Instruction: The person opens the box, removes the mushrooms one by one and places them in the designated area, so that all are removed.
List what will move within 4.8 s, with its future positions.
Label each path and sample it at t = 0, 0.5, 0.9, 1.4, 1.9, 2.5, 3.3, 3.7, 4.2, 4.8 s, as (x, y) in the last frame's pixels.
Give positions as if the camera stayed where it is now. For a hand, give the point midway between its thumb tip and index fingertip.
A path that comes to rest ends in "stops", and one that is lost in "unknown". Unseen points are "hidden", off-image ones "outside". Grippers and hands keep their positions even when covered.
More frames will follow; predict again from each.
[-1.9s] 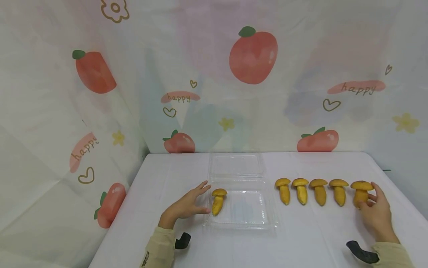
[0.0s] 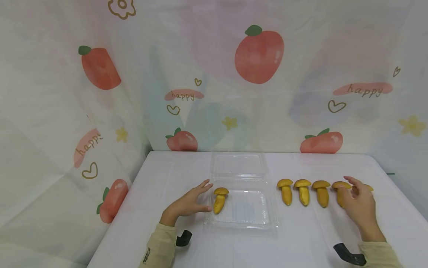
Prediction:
yellow mushroom: (220, 199) (220, 199) (220, 199) (220, 199) (220, 199) (220, 199) (219, 200) (219, 200) (224, 198) (242, 192)
right hand: (350, 180) (328, 180) (314, 181) (293, 186) (266, 190) (239, 197) (226, 198) (226, 197) (229, 194) (246, 189)

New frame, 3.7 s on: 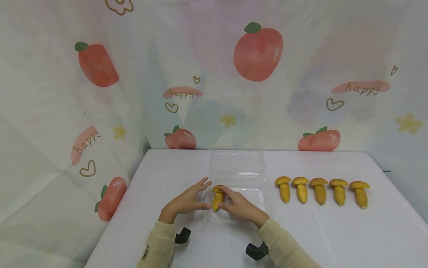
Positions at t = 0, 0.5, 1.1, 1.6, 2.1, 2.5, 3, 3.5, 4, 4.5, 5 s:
yellow mushroom: (218, 197) (222, 196) (240, 190) (256, 186) (274, 184) (291, 181) (317, 176) (335, 177) (350, 179) (360, 182) (367, 186)
right hand: (224, 195) (227, 192) (245, 187) (260, 184) (279, 183) (297, 180) (324, 173) (338, 172) (353, 174) (365, 178) (372, 181)

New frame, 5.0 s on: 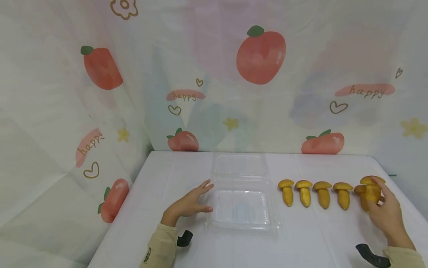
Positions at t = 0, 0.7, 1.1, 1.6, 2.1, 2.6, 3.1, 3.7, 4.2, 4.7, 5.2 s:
yellow mushroom: (372, 190) (386, 192) (387, 195) stops
right hand: (377, 185) (392, 187) (393, 191) (395, 195) (397, 195) (397, 194) (404, 193) (380, 179) (360, 172) (339, 170) (324, 169)

